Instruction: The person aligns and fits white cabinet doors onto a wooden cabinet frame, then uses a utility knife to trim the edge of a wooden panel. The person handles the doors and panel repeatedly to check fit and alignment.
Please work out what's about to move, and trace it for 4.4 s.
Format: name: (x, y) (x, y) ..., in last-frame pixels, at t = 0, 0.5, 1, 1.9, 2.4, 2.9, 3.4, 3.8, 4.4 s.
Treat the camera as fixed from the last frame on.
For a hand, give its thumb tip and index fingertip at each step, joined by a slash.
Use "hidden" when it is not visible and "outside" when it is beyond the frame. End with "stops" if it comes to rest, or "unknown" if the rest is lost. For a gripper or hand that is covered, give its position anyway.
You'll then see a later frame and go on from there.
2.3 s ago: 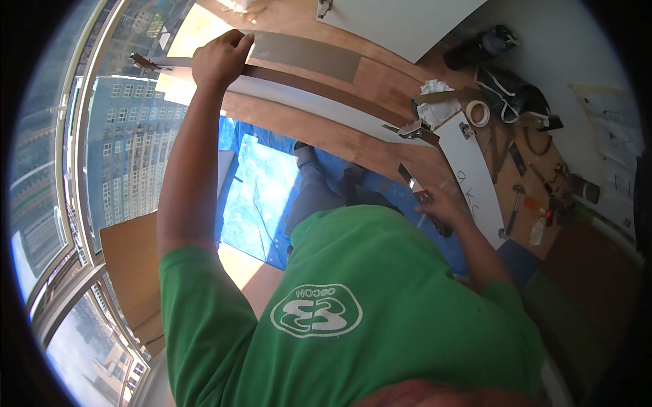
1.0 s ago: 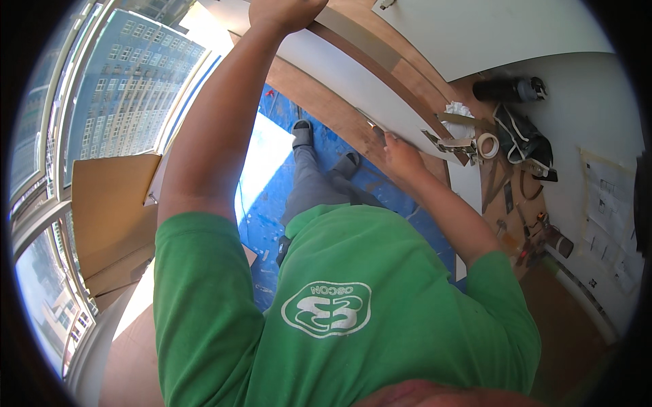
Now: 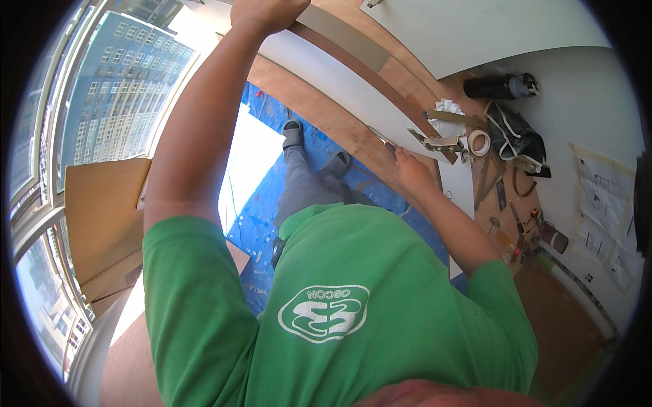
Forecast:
black and orange utility knife: (391, 149) (408, 165) (415, 174) (394, 155) (414, 173) (356, 122) (399, 156) (415, 172) (346, 128)
right hand: (401, 166)/(398, 149) (419, 182)/(416, 166) (418, 185)/(420, 178) (397, 165)/(403, 165) (418, 183)/(423, 183) (359, 133)/(367, 134) (402, 167)/(408, 168) (418, 182)/(423, 183) (353, 141)/(358, 135)

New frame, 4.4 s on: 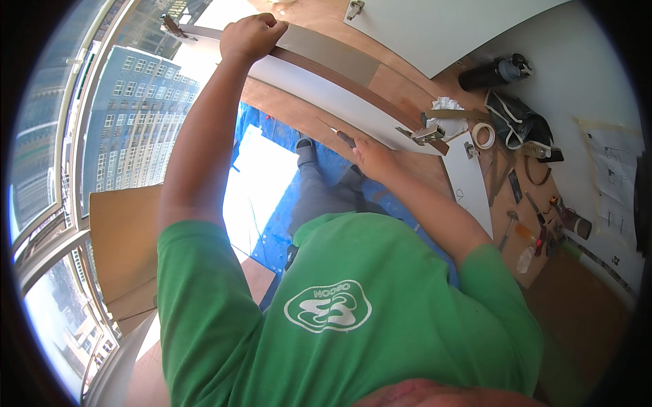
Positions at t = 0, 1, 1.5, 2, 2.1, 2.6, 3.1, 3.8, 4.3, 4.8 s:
white cabinet door with wood edging and hinges: (316, 83) (319, 83) (314, 83) (312, 86) (311, 88) (314, 83) (267, 58) outside outside (460, 29)
black and orange utility knife: (346, 138) (369, 140) (419, 175) (424, 185) (420, 181) (427, 185) stops
left hand: (281, 26)/(273, 32) (286, 25)/(273, 27) (284, 26)/(271, 30) (282, 27)/(270, 31) (281, 29)/(269, 33) (285, 20)/(279, 25) (245, 54)/(236, 46) (234, 18)/(265, 17) (324, 2)/(340, 1) (320, 53)/(324, 36)
right hand: (355, 150)/(360, 144) (384, 160)/(385, 143) (430, 191)/(430, 178) (428, 191)/(427, 191) (423, 190)/(422, 190) (487, 111)/(483, 100) (294, 61)/(311, 46) outside (506, 69)/(528, 55) (519, 139)/(531, 120)

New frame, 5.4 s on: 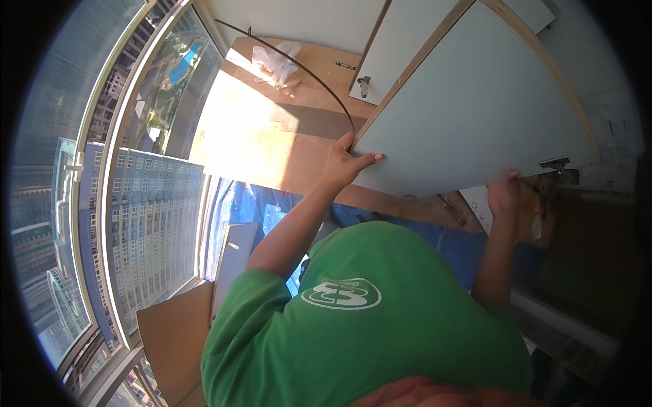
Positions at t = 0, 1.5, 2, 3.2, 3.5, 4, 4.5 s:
white cabinet door with wood edging and hinges: (474, 117) (475, 124) (470, 129) (461, 133) (466, 133) (478, 139) (476, 134)
thin brown edge-banding strip: (301, 66) (363, 70) (289, 74) (333, 70) (345, 79) (391, 96) (354, 92)
left hand: (381, 157)/(369, 143) (348, 172)/(347, 155) (338, 169)/(337, 158) (336, 166)/(336, 157) (337, 166)/(339, 156) (339, 163)/(343, 155) (340, 173)/(340, 160)
right hand: (514, 174)/(508, 148) (518, 180)/(512, 156) (509, 183)/(505, 158) (505, 187)/(505, 161) (508, 188)/(505, 161) (510, 189)/(507, 166) (517, 188)/(511, 161)

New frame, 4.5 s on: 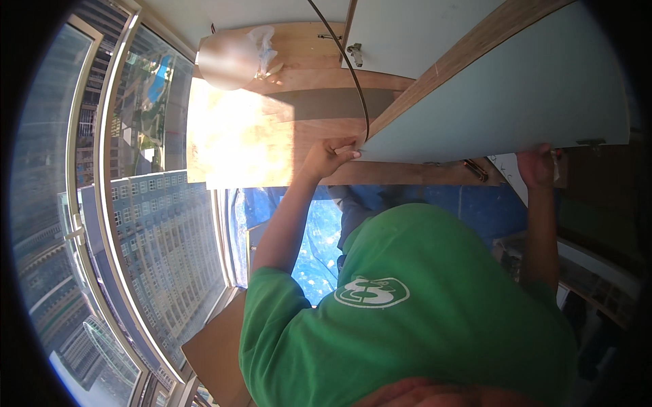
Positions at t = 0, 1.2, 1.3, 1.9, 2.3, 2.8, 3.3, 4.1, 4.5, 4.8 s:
thin brown edge-banding strip: (349, 63) (345, 68) (346, 68) (360, 63) (340, 63) (361, 59) (361, 61) (398, 56) (410, 59) (416, 60)
left hand: (357, 156)/(352, 142) (344, 164)/(343, 152) (344, 164)/(343, 153) (352, 159)/(349, 144) (350, 157)/(345, 146) (354, 149)/(354, 137) (353, 143)/(355, 138) (356, 140)/(358, 139) (357, 140)/(360, 138) (351, 143)/(359, 137)

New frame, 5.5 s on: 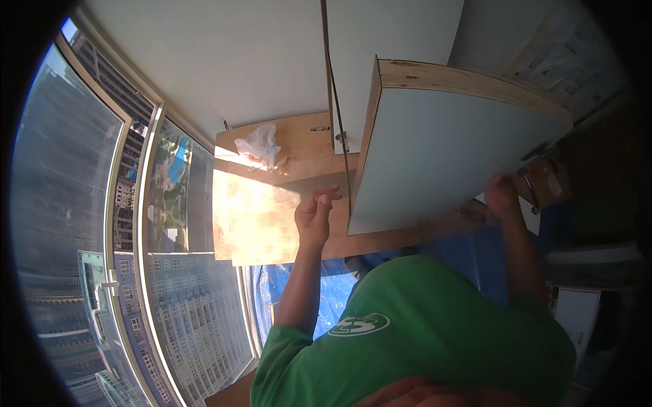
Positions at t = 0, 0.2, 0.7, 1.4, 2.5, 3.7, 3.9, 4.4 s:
white cabinet door with wood edging and hinges: (443, 148) (434, 145) (437, 170) (430, 168) (358, 217) (346, 218) (345, 217) (366, 208)
left hand: (325, 194)/(332, 197) (332, 186)/(320, 174) (532, 126)/(526, 69) (487, 141)/(472, 90) (216, 239)/(210, 233) (278, 261)/(270, 260) (316, 244)/(314, 232) (352, 216)/(342, 206)
right hand: (499, 176)/(490, 152) (495, 177)/(486, 151) (482, 173)/(474, 152) (437, 216)/(430, 206) (401, 217)/(400, 204) (379, 220)/(386, 212) (380, 220)/(385, 210) (425, 247)/(439, 243)

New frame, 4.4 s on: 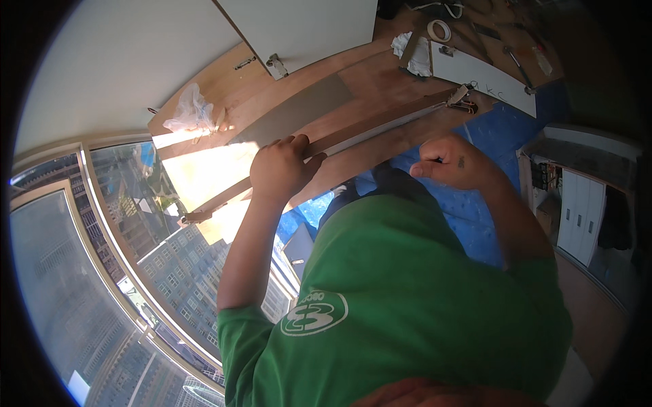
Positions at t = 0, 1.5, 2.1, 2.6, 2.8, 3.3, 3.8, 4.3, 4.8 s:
white cabinet door with wood edging and hinges: (331, 142) (345, 145) stops
black and orange utility knife: (465, 106) (442, 147) (372, 152) (362, 149) (373, 143) (421, 123) (450, 112) (388, 141) (374, 144)
left hand: (318, 158)/(301, 151) (307, 168)/(292, 165) (310, 163)/(288, 162) stops
right hand: (418, 176)/(435, 166) (455, 157)/(444, 150) (385, 152)/(374, 143) (381, 146)/(367, 139) (393, 142)/(379, 134) (440, 124)/(429, 116) (471, 114)/(458, 107) (406, 143)/(396, 135) (394, 142)/(382, 132)

